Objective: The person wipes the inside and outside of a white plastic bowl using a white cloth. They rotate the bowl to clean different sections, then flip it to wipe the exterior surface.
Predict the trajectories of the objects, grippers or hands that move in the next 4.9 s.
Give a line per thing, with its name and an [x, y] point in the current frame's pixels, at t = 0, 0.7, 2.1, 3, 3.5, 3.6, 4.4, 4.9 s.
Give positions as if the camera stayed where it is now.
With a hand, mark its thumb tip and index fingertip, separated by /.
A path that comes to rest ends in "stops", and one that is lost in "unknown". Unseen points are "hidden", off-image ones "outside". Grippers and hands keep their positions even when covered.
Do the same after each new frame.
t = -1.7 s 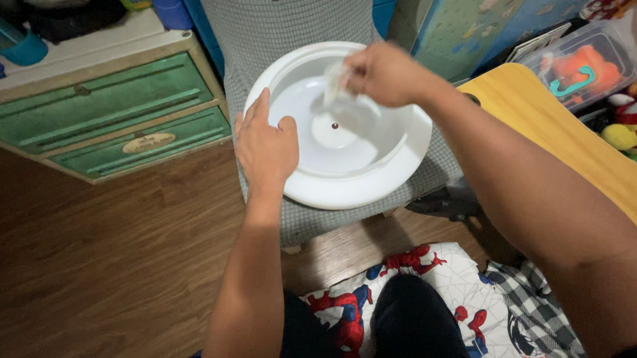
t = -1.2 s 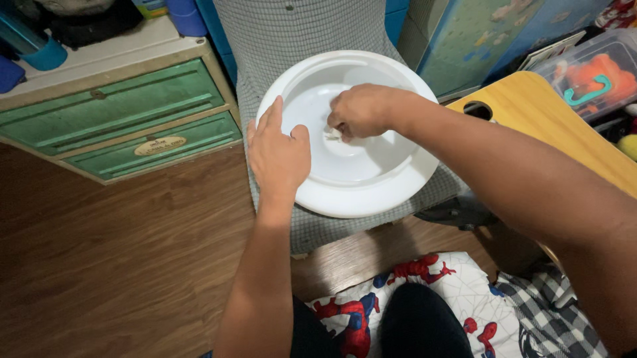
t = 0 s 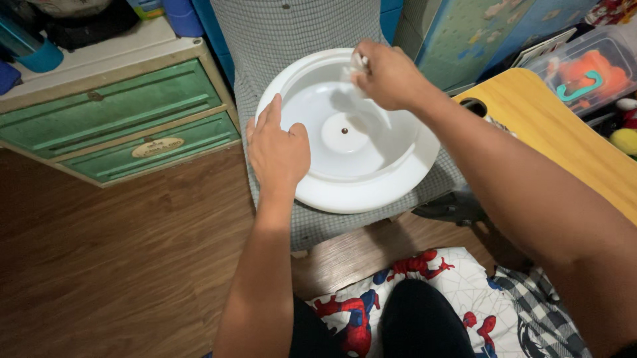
white plastic bowl: [345, 130] [347, 129] [347, 134] [353, 131] [357, 136] [366, 139] stops
white cloth: [356, 68] [327, 137] [423, 151] [393, 183] [437, 150] [448, 151] [425, 192] [418, 173]
left hand: [291, 128]/[274, 96] [292, 127]/[274, 95] [287, 128]/[270, 96] [284, 129]/[276, 92] [297, 102]/[296, 67] [349, 122]/[346, 85] [385, 169]/[385, 161] [355, 160]/[359, 150]
right hand: [356, 77]/[362, 68] [327, 136]/[329, 128] [429, 159]/[427, 146] [404, 196]/[408, 191] [448, 155]/[447, 147] [458, 159]/[456, 148] [472, 157]/[450, 151] [478, 145]/[473, 146]

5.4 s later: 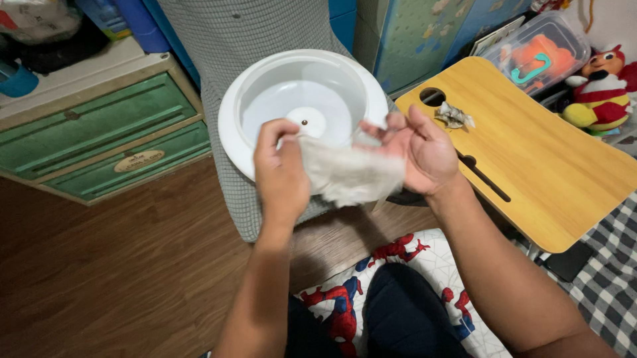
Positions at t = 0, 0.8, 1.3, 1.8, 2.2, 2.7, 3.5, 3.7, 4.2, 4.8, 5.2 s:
white cloth: [350, 172] [370, 163] [361, 172] [366, 175] [358, 150] [369, 116] [359, 156] [376, 122] [351, 162] [376, 130] [374, 103]
left hand: [290, 135]/[299, 126] [343, 160]/[347, 140] [348, 194]/[336, 173] [338, 168]/[335, 165] [324, 171]/[320, 131] [345, 156]/[321, 166] [342, 160]/[325, 164] [360, 153]/[336, 160] [317, 168]/[297, 171] [355, 146]/[342, 154] [351, 146]/[340, 153]
right hand: [417, 104]/[390, 119] [384, 156]/[359, 133] [378, 201]/[378, 159] [378, 147]/[385, 135] [332, 201]/[334, 173] [367, 152]/[370, 122] [341, 220]/[338, 182] [364, 164]/[363, 140] [353, 198]/[342, 190] [368, 150]/[373, 146] [373, 108]/[374, 100]

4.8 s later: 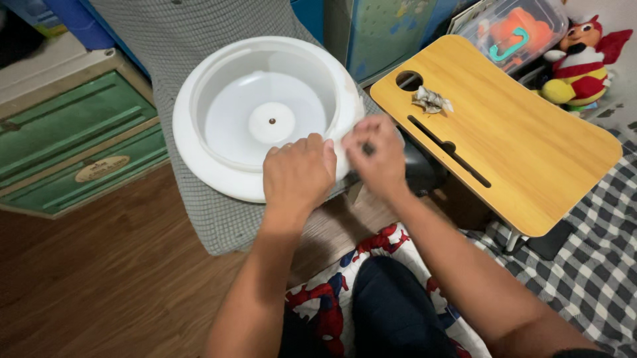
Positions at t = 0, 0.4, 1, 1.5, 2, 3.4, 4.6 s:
white cloth: [352, 124] [349, 95] [354, 89] [350, 113] [341, 135] [335, 142] [349, 113]
left hand: [330, 145]/[317, 153] [325, 145]/[315, 152] [315, 149]/[305, 156] [316, 150]/[305, 157] [314, 148]/[304, 154] [313, 141]/[304, 148] [314, 143]/[304, 152]
right hand: [346, 146]/[350, 142] [348, 100]/[349, 91] [352, 114]/[354, 103] [349, 128]/[356, 123] [338, 155]/[338, 139] [331, 183]/[336, 156] [336, 145]/[354, 115]

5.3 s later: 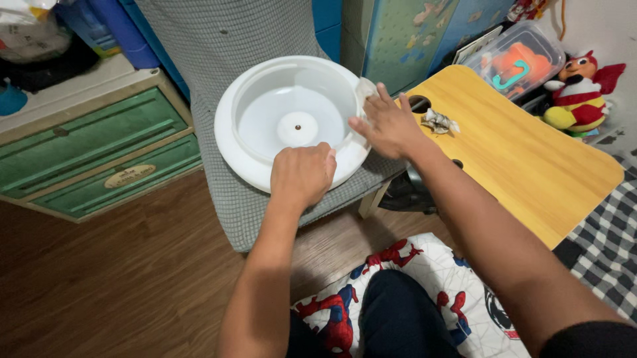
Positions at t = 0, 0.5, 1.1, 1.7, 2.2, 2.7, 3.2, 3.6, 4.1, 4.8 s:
white cloth: [365, 102] [368, 123] [351, 155] [357, 155] [369, 111] [363, 105] [364, 125] [360, 154] [364, 147] [364, 159]
left hand: [334, 152]/[322, 161] [329, 158]/[319, 164] [332, 152]/[323, 152] [340, 166]/[316, 168] [344, 164]/[318, 166] [344, 163]/[318, 166] [341, 162]/[319, 166] [341, 162]/[319, 168] [341, 161]/[319, 168] [336, 163]/[319, 169]
right hand: [351, 123]/[365, 101] [360, 155]/[371, 128] [338, 211]/[348, 163] [365, 205]/[356, 168] [376, 162]/[368, 120] [352, 126]/[365, 110] [348, 153]/[367, 125] [346, 197]/[360, 168] [353, 187]/[364, 160] [355, 196]/[361, 179]

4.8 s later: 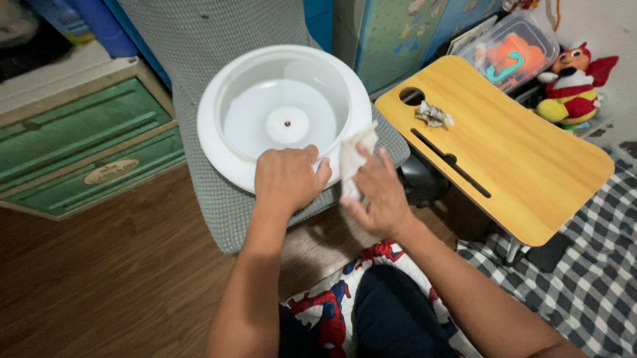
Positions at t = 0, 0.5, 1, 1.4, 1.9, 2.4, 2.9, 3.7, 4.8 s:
white cloth: [355, 155] [360, 108] [359, 100] [345, 166] [354, 127] [353, 131] [344, 169] [357, 133] [366, 119]
left hand: [326, 159]/[309, 165] [324, 157]/[309, 164] [327, 159]/[307, 167] [313, 152]/[300, 158] [345, 151]/[329, 158] [341, 132]/[328, 147] [331, 148]/[317, 162] [325, 153]/[311, 167] [326, 153]/[310, 168]
right hand: [346, 194]/[351, 176] [360, 120]/[359, 118] [357, 119]/[357, 110] [345, 203]/[347, 178] [361, 135]/[361, 126] [351, 152]/[351, 137] [348, 195]/[350, 178] [359, 151]/[363, 148] [366, 133]/[365, 121]

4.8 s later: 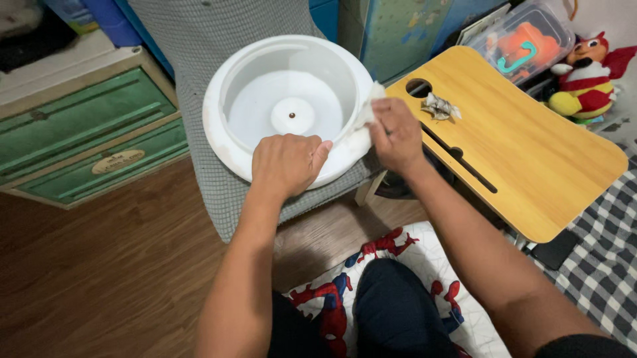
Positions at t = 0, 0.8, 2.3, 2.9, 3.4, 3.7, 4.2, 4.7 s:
white cloth: [368, 109] [339, 161] [364, 115] [366, 101] [345, 150] [352, 144] [369, 97] [360, 99]
left hand: [327, 143]/[311, 158] [326, 141]/[311, 156] [326, 143]/[312, 159] [328, 145]/[313, 159] [306, 147]/[290, 158] [331, 131]/[312, 141] [370, 148]/[344, 147] [306, 160]/[290, 170]
right hand: [369, 123]/[368, 111] [336, 186]/[336, 178] [357, 142]/[361, 112] [354, 138]/[362, 110] [344, 181]/[346, 141] [348, 175]/[349, 137] [380, 116]/[369, 92] [358, 130]/[352, 100]

